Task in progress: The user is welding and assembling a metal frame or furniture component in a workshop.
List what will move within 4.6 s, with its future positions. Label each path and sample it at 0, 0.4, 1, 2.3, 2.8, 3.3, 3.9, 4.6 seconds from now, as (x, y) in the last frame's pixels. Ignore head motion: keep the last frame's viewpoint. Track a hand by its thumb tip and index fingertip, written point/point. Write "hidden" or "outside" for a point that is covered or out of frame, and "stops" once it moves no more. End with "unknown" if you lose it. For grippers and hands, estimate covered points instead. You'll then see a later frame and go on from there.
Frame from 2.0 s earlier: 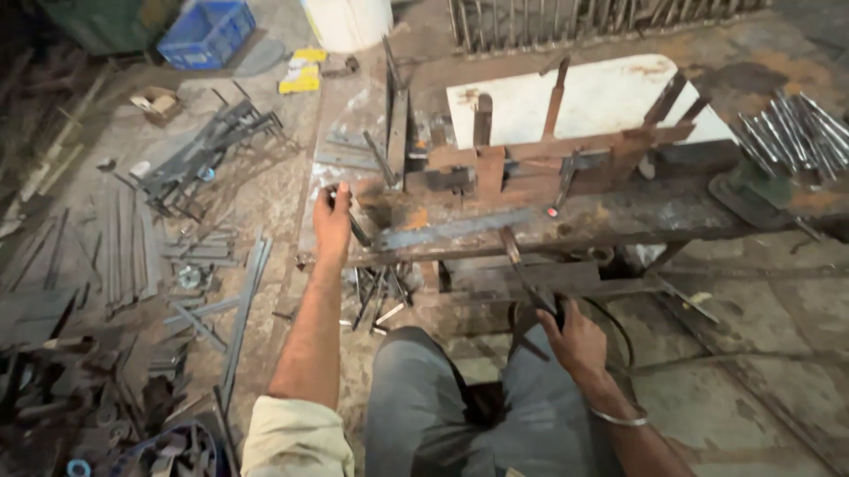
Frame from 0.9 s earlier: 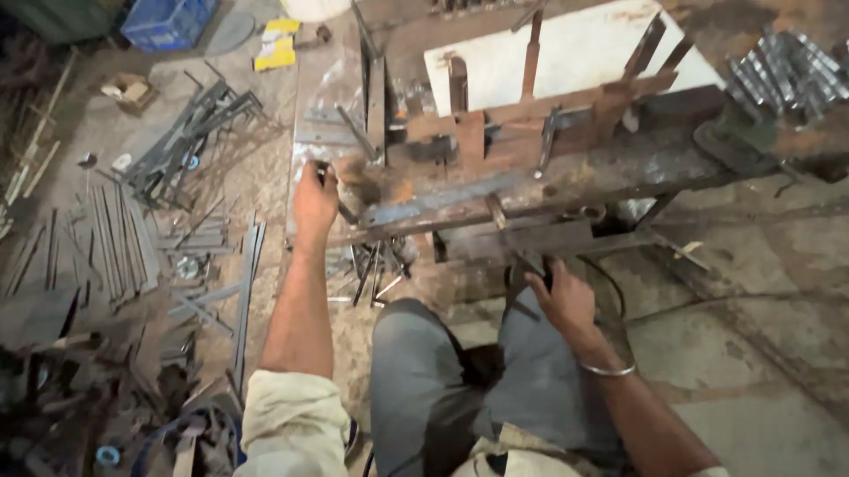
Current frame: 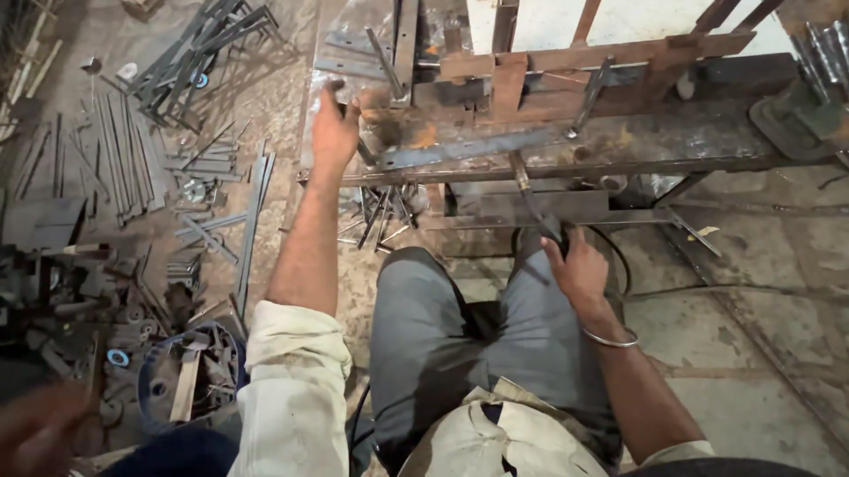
MIG welding torch: (537, 211) (536, 213) (488, 190) (467, 170) (466, 173) (462, 171) (476, 165) (456, 176)
flat steel bar with end rods: (471, 148) (472, 147) (498, 138) (518, 149) (519, 148) (514, 145) (513, 143) (508, 140)
left hand: (355, 100)/(338, 83) (353, 109)/(351, 110) (394, 124)/(379, 132) (396, 100)/(398, 101) (398, 105)/(402, 103) (398, 103)/(401, 100) stops
right hand: (543, 240)/(572, 227) (543, 242)/(567, 225) (505, 217)/(518, 196) (481, 184)/(497, 193) (481, 187)/(508, 198) (477, 185)/(514, 203) (497, 183)/(522, 197) (468, 192)/(487, 191)

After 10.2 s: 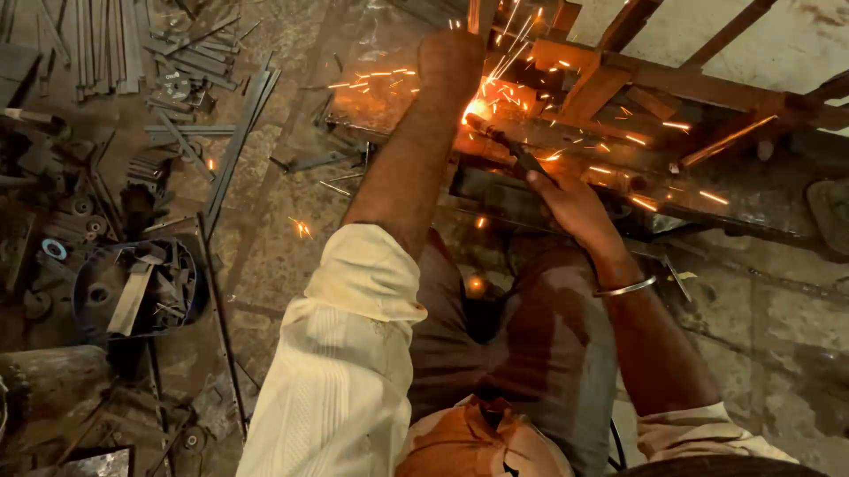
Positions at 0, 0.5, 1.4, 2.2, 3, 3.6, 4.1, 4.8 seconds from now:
MIG welding torch: (520, 154) (538, 159) (508, 180) (522, 224) (513, 234) (512, 235) (500, 240) (502, 232)
flat steel bar with end rods: (570, 139) (568, 147) (562, 166) (466, 158) hidden hidden hidden hidden
flat steel bar with end rods: (484, 13) (484, 13) (484, 13) (484, 13) (484, 13) (484, 13) (478, 22) (287, 18)
left hand: (465, 59)/(466, 58) (458, 68)/(459, 69) (412, 184)/(403, 176) (342, 49)/(350, 81) (289, 228)/(281, 240) (252, 50)/(235, 38) outside/(458, 18) outside/(60, 7)
right hand: (533, 174)/(541, 199) (546, 197)/(551, 201) (527, 214)/(533, 231) (525, 259)/(554, 241) (516, 263)/(544, 239) (517, 265)/(544, 242) (507, 274)/(535, 249) (509, 263)/(536, 243)

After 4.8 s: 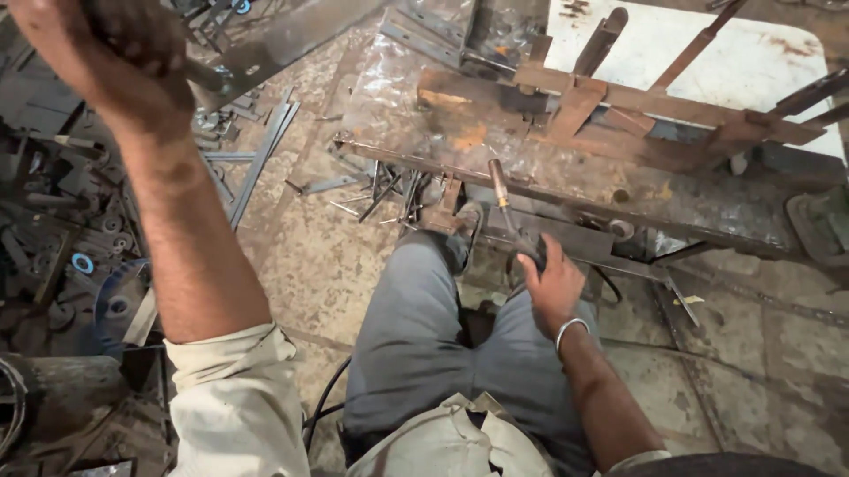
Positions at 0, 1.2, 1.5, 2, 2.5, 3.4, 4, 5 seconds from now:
MIG welding torch: (512, 225) (602, 229) (583, 230) (588, 222) stops
flat steel bar with end rods: (299, 37) (496, 112) (519, 115) (540, 116) (537, 120) (533, 123) stops
left hand: (59, 8)/(120, 43) (383, 4)/(372, 34) outside/(398, 40) (463, 4)/(429, 47) (459, 17)/(425, 61) (455, 27)/(422, 70) stops
right hand: (520, 254)/(545, 234) (596, 263)/(612, 260) (580, 262)/(599, 263) (582, 254)/(601, 256) (580, 249)/(597, 256) stops

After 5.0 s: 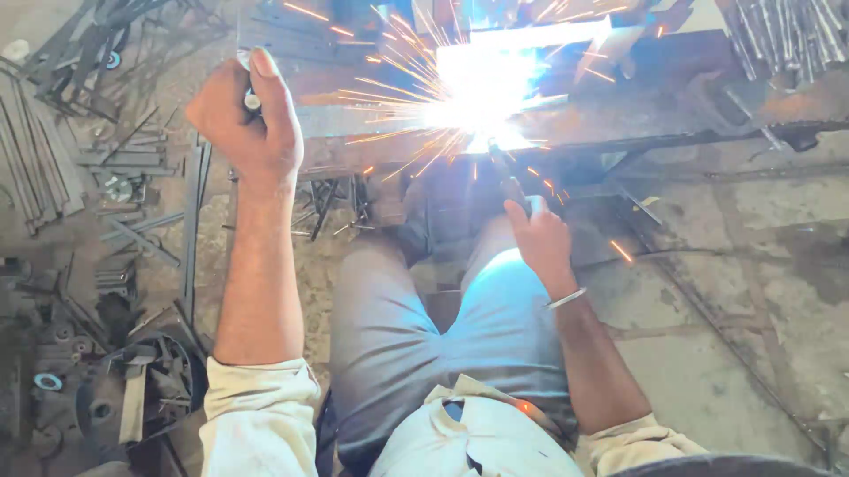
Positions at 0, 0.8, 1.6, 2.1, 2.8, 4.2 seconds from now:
MIG welding torch: (505, 176) (502, 173) (504, 175) (505, 177) (505, 177) (472, 206)
flat steel bar with end rods: (374, 118) (371, 119) (372, 118) (371, 119) (370, 120) (413, 139)
left hand: (257, 52)/(256, 100) (250, 55)/(249, 106) (244, 51)/(242, 108) (246, 53)/(244, 107) (246, 58)/(243, 108) (261, 82)/(276, 103)
right hand: (509, 204)/(525, 204) (508, 204)/(524, 205) (509, 205)/(525, 203) (509, 206)/(526, 206) (510, 206)/(527, 206) (490, 237)/(507, 213)

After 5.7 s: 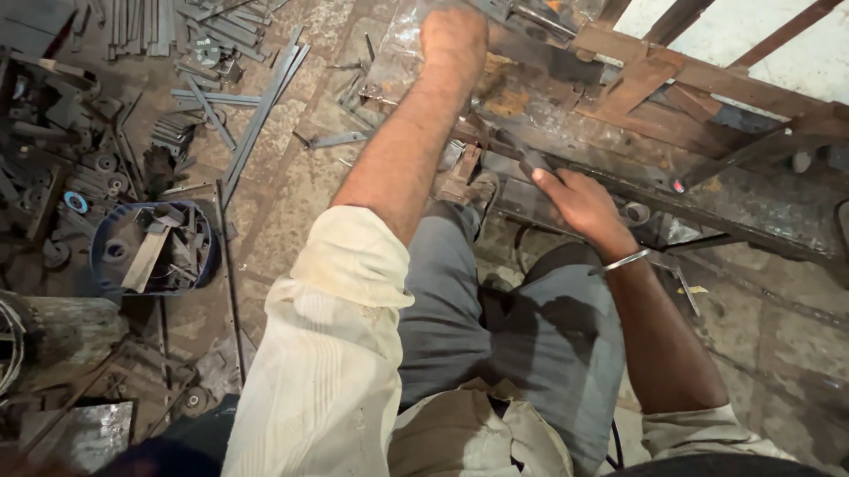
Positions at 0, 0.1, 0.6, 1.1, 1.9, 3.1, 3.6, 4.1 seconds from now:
MIG welding torch: (524, 151) (523, 149) (516, 151) (514, 151) (525, 153) (580, 170) hidden hidden
left hand: (469, 36)/(467, 36) (469, 37)/(467, 36) (469, 36)/(468, 38) (468, 38)/(469, 41) (469, 32)/(467, 29) (564, 27)/outside (519, 25)/outside (531, 20)/outside
right hand: (538, 173)/(555, 199) (538, 172)/(555, 199) (533, 174)/(553, 195) (532, 173)/(551, 192) (538, 182)/(558, 184) (572, 179)/(590, 166) unknown

